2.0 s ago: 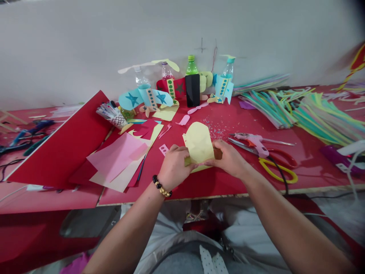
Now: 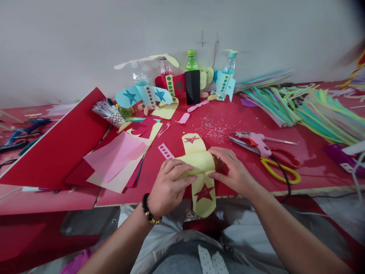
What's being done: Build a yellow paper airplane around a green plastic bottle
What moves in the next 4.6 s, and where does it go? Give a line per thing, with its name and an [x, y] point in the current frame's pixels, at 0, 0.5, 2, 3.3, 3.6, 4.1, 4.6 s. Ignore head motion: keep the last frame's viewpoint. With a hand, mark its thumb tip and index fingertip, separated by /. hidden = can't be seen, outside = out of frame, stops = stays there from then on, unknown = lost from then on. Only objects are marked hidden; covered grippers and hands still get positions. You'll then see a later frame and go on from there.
left hand: [188, 180]/[199, 179] [197, 175]/[196, 159] [197, 175]/[199, 159] [195, 174]/[197, 159] [195, 174]/[197, 159] [199, 178]/[199, 155] [158, 154]/[161, 145]
right hand: [209, 173]/[208, 152] [208, 173]/[207, 151] [207, 177]/[198, 154] [204, 176]/[197, 157] [205, 179]/[197, 156] [206, 181]/[196, 149] [213, 177]/[207, 147]

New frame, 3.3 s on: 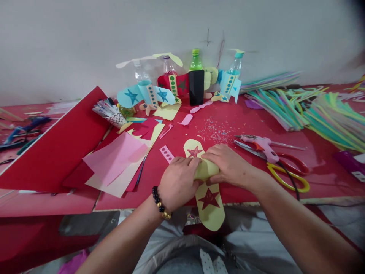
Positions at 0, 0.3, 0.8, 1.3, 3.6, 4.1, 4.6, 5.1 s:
green bottle with yellow paper body and star wings: [205, 170] [205, 170] [205, 169] [198, 168] stops
pink paper strip with red dots: [167, 154] [167, 154] [167, 154] [167, 154] [178, 195] [149, 202] stops
pink hot glue gun: [263, 145] [263, 145] [263, 145] [263, 145] [297, 193] [213, 217] [157, 195] [154, 187]
left hand: [198, 180]/[201, 164] [199, 179]/[201, 164] [202, 184]/[203, 159] [161, 158]/[163, 148] [169, 183]/[176, 187] [141, 204]/[150, 199] [145, 209]/[148, 198] [144, 211]/[148, 201]
right hand: [208, 181]/[200, 161] [209, 185]/[200, 160] [210, 187]/[199, 153] [218, 184]/[211, 151] [283, 200]/[283, 221] [211, 240]/[202, 224] [159, 207]/[161, 201] [154, 199]/[158, 189]

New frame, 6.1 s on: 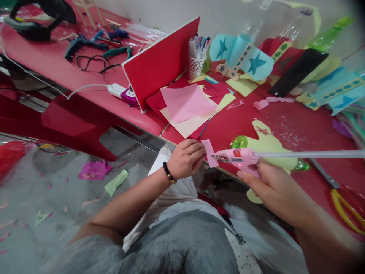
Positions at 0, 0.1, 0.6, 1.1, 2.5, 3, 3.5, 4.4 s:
pink paper strip with red dots: [210, 153] [210, 152] [210, 151] [211, 151] [210, 151] [210, 153] [216, 161] [216, 163]
pink hot glue gun: [240, 159] [241, 160] [246, 166] [248, 152] [272, 155] [359, 171] [342, 166] [332, 167]
left hand: [205, 158]/[210, 152] [205, 158]/[210, 151] [204, 158]/[211, 150] [204, 159]/[211, 150] [204, 158]/[211, 150] [204, 161]/[210, 152] [208, 161]/[215, 162] [207, 162]/[214, 163]
right hand: [240, 169]/[236, 167] [242, 171]/[239, 172] [246, 178]/[235, 165] [244, 163]/[238, 153] [269, 170]/[269, 167] [343, 178]/[357, 186] [338, 174]/[335, 182] [230, 186]/[227, 185]

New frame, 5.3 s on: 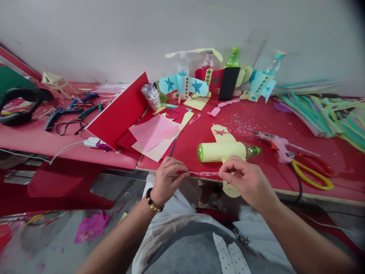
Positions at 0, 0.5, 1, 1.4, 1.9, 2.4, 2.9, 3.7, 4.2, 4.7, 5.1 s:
pink paper strip with red dots: [204, 174] [247, 176] [265, 162] [275, 160] [270, 159] [259, 156] [255, 155] stops
left hand: [190, 172]/[189, 172] [214, 170]/[212, 172] [225, 158]/[222, 162] [230, 157]/[224, 153] [226, 154]/[222, 157] [223, 152]/[221, 155] [220, 152]/[218, 154] stops
right hand: [221, 171]/[224, 177] [248, 168]/[250, 170] [255, 157]/[256, 160] [259, 152]/[258, 154] [256, 151]/[255, 153] [248, 149]/[249, 151] [247, 150]/[248, 152] stops

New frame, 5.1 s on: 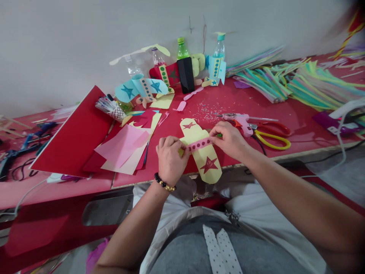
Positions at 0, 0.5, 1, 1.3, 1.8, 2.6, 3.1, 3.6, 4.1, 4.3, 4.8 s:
green bottle with yellow paper body and star wings: [198, 142] [198, 142] [197, 140] [197, 138] [196, 138] [196, 141] [191, 146] [188, 145] [187, 145] [187, 144] [188, 142]
pink paper strip with red dots: [200, 145] [199, 144] [200, 142] [200, 140] [198, 142] [197, 142] [193, 132] stops
left hand: [187, 148]/[185, 151] [184, 149]/[184, 146] [197, 144]/[186, 139] [195, 142]/[188, 137] [191, 142]/[186, 137] [184, 145]/[183, 139] [181, 163]/[174, 149] [188, 165]/[173, 153] [190, 166]/[174, 153] [190, 165]/[175, 153] [195, 163]/[179, 151]
right hand: [210, 137]/[211, 139] [210, 137]/[211, 134] [203, 139]/[202, 129] [201, 140]/[202, 130] [200, 138]/[201, 127] [204, 135]/[200, 126] [213, 128]/[210, 122] [193, 163]/[186, 147] [190, 159]/[190, 134] [189, 161]/[189, 135] [190, 170]/[190, 138]

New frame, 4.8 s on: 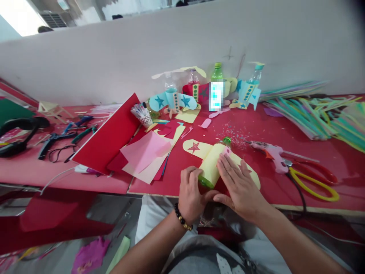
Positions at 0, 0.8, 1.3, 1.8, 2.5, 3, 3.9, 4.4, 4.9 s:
folded pink paper tail piece: [206, 123] [206, 123] [206, 123] [204, 122] [213, 163] [228, 190] [228, 221] [232, 202] [233, 187]
left hand: [217, 190]/[202, 171] [200, 190]/[191, 174] [192, 141]/[193, 137] [199, 126]/[202, 127] [221, 163]/[210, 166] [225, 200]/[218, 205] [241, 238]/[222, 201] [220, 207]/[218, 193] [232, 208]/[238, 195]
right hand: [212, 197]/[219, 162] [252, 199]/[246, 187] [268, 192]/[266, 195] [289, 165]/[292, 164] [236, 168]/[240, 156] [240, 195]/[243, 194] [245, 235]/[247, 245] [243, 205]/[241, 197] [239, 188]/[236, 183]

